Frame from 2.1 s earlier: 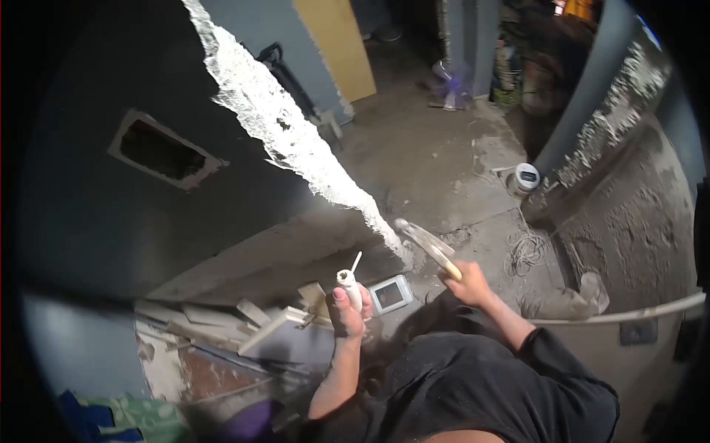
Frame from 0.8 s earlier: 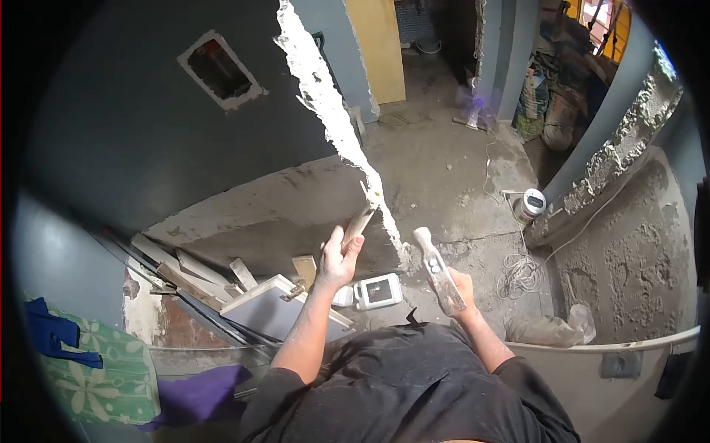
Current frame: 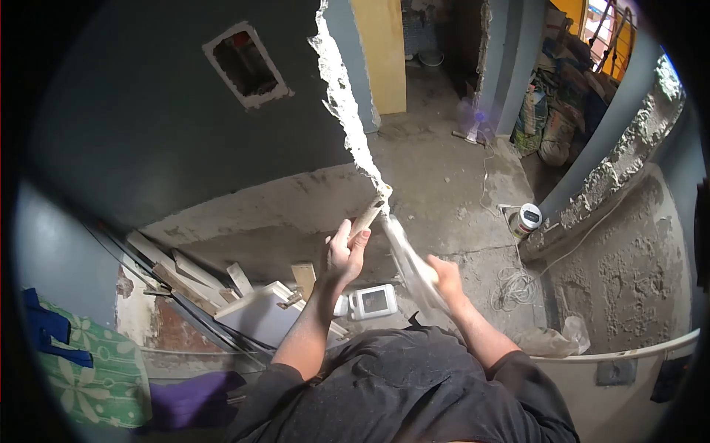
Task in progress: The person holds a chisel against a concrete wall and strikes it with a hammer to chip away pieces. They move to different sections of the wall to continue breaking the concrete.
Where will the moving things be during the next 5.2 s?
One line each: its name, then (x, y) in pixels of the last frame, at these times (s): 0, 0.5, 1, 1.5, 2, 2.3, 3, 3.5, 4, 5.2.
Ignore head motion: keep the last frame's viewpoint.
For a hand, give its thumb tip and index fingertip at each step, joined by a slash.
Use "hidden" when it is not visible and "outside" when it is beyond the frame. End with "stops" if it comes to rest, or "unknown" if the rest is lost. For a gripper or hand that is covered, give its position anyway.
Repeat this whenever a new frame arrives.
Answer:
claw hammer with wooden handle: (419, 277) (423, 295) (412, 276) (404, 251) (424, 297) (413, 286) (389, 281) (400, 311) (393, 254) (404, 232)
chisel with white tube handle: (365, 218) (363, 220) (360, 221) (356, 222) (363, 241) (356, 227) (349, 213) (349, 212) (345, 215) (358, 214)
left hand: (369, 227)/(356, 236) (367, 230)/(355, 234) (363, 229)/(350, 234) (363, 227)/(347, 233) (365, 253)/(354, 241) (357, 238)/(346, 225) (347, 225)/(340, 213) (347, 225)/(341, 214) (348, 222)/(343, 213) (366, 215)/(356, 219)
right hand: (419, 273)/(429, 273) (414, 272)/(426, 274) (413, 274)/(419, 273) (416, 276)/(418, 267) (419, 290)/(430, 294) (415, 287)/(425, 287) (401, 280)/(407, 278) (397, 278)/(406, 278) (407, 268)/(413, 263) (414, 260)/(410, 247)

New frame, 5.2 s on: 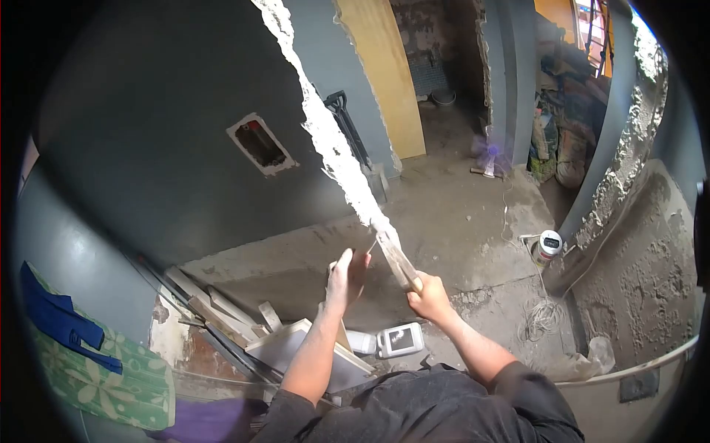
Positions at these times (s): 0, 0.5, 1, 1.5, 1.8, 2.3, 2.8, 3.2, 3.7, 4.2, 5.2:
claw hammer with wooden handle: (404, 269) (432, 293) (494, 360) (528, 371) (499, 332) (459, 320) (428, 359) (412, 320) (427, 347) (406, 291) (404, 331)
chisel with white tube handle: (361, 256) (377, 260) (377, 394) (373, 375) (390, 289) (367, 266) (362, 263) (364, 262) stops
left hand: (367, 256)/(360, 260) (385, 277)/(376, 284) (386, 398)/(388, 405) (383, 383)/(379, 385) (394, 303)/(379, 289) (367, 274)/(361, 264) (358, 274)/(355, 264) (360, 274)/(356, 266) (360, 268)/(356, 262) (360, 269)/(352, 267) (360, 269)/(351, 267)
right hand: (414, 293)/(410, 282) (447, 312)/(447, 301) (506, 373)/(507, 368) (530, 373)/(530, 376) (505, 355)/(509, 354) (453, 336)/(459, 337) (416, 326)/(427, 330) (420, 316)/(425, 314) (420, 317)/(427, 316) (426, 310)/(430, 305) (420, 321)/(423, 315)

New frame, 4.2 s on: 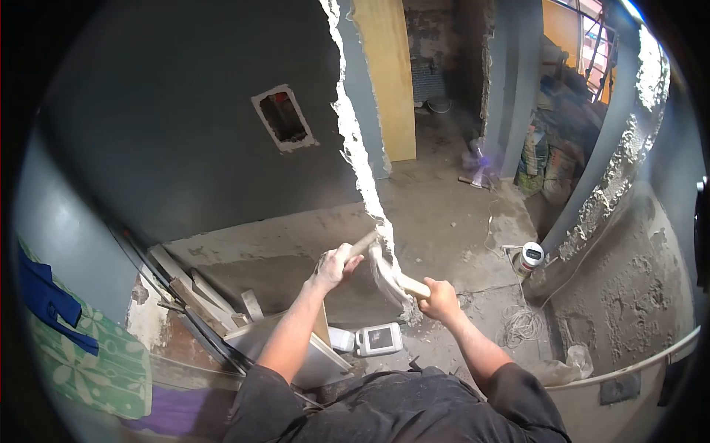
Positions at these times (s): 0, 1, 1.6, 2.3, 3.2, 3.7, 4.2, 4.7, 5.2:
claw hammer with wooden handle: (403, 282) (402, 321) (408, 284) (424, 320) (470, 279) (396, 225) (485, 318) (464, 323) (418, 319)
chisel with white tube handle: (361, 246) (362, 245) (362, 246) (371, 244) (324, 235) (333, 218) (376, 345) (367, 257) (361, 245)
left hand: (359, 258)/(351, 255) (360, 257)/(350, 255) (360, 258)/(350, 256) (372, 261)/(360, 260) (351, 238)/(332, 243) (344, 211)/(329, 198) (383, 352)/(372, 347) (363, 268)/(362, 254) (356, 254)/(355, 244)
right hand: (421, 302)/(426, 297) (417, 311)/(422, 305) (426, 301)/(431, 297) (434, 332)/(435, 328) (479, 301)/(481, 303) (423, 243)/(433, 236) (489, 338)/(496, 340) (440, 336)/(441, 344) (399, 327)/(401, 325)

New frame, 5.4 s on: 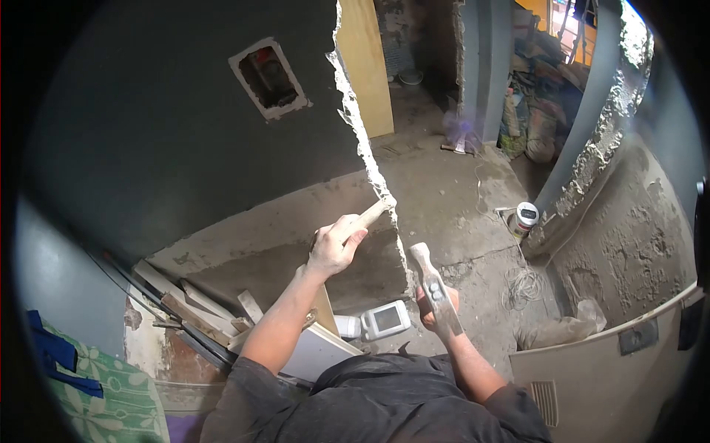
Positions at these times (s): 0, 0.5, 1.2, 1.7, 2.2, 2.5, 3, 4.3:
claw hammer with wooden handle: (436, 292) (411, 269) (405, 334) (418, 330) (436, 287) (431, 266) (463, 277) (500, 155)
chisel with white tube handle: (367, 217) (364, 217) (357, 214) (395, 228) (376, 206) (377, 206) (379, 199) (390, 177)
left hand: (365, 230)/(361, 219) (359, 233)/(356, 226) (350, 229)/(343, 223) (382, 239)/(378, 235) (376, 219)/(367, 217) (371, 223)/(366, 221) (377, 214)/(371, 214) (400, 195)/(404, 211)
right hand: (419, 294)/(426, 295) (406, 279)/(411, 273) (395, 285)/(400, 296) (404, 294)/(410, 301) (416, 263)/(417, 266) (414, 261)/(415, 254) (429, 258)/(431, 271) (513, 180)/(489, 184)

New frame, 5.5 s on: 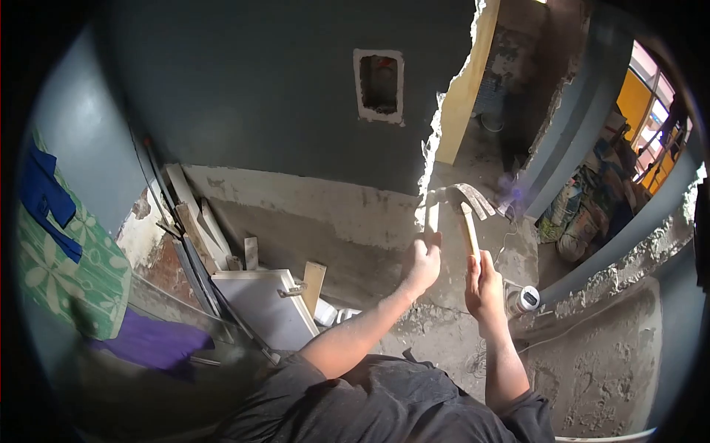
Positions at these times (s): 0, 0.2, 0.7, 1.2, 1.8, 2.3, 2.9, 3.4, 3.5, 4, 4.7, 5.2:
claw hammer with wooden handle: (470, 230) (504, 223) (505, 286) (499, 292) (488, 280) (501, 280) (469, 262) (486, 271) (501, 282) (514, 290) (486, 316) (432, 314)
chisel with white tube handle: (432, 220) (432, 219) (423, 232) (424, 229) (425, 232) (426, 229) (425, 229) (424, 228) (424, 229) (449, 280) (402, 260) (399, 247)
left hand: (435, 235)/(430, 246) (436, 240)/(433, 248) (421, 250)/(412, 257) (420, 246)/(408, 259) (420, 250)/(411, 254) (425, 245)/(413, 253) (421, 244)/(411, 257) (421, 244)/(410, 256) (422, 244)/(409, 254) (451, 283)/(444, 273) (401, 268)/(397, 254) (390, 256)/(387, 249)
right hand: (476, 259)/(476, 260) (497, 257)/(489, 258) (489, 312)/(480, 295) (466, 312)/(460, 300) (456, 300)/(450, 294) (471, 292)/(462, 288) (458, 282)/(453, 289) (471, 290)/(463, 296) (488, 299)/(477, 303) (503, 310)/(484, 310) (465, 314)/(470, 308) (420, 335)/(424, 331)

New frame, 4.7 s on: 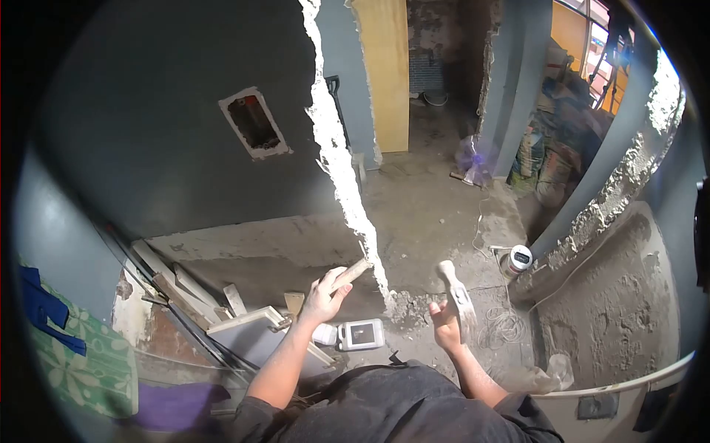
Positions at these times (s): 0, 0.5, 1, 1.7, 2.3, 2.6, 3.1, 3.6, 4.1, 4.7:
claw hammer with wooden handle: (457, 303) (401, 317) (373, 300) (373, 340) (388, 298) (401, 369) (434, 319) (454, 207) (425, 189) (412, 230)
chisel with white tube handle: (349, 275) (344, 263) (342, 260) (343, 259) (347, 250) (372, 287) (364, 270) (375, 224) (373, 217) (390, 243)
left hand: (350, 283)/(344, 270) (337, 275)/(334, 268) (332, 271)/(327, 266) (332, 273)/(328, 266) (337, 265)/(331, 259) (357, 293)/(353, 287) (365, 283)/(355, 275) (384, 241)/(375, 245) (385, 234)/(378, 239) (392, 256)/(384, 252)
right hand: (433, 308)/(438, 300) (395, 340)/(398, 336) (361, 314)/(364, 316) (360, 324)/(361, 329) (369, 315)/(370, 315) (381, 342)/(383, 348) (432, 339)/(439, 340) (461, 239)/(458, 235) (430, 221)/(433, 224) (430, 252)/(438, 255)

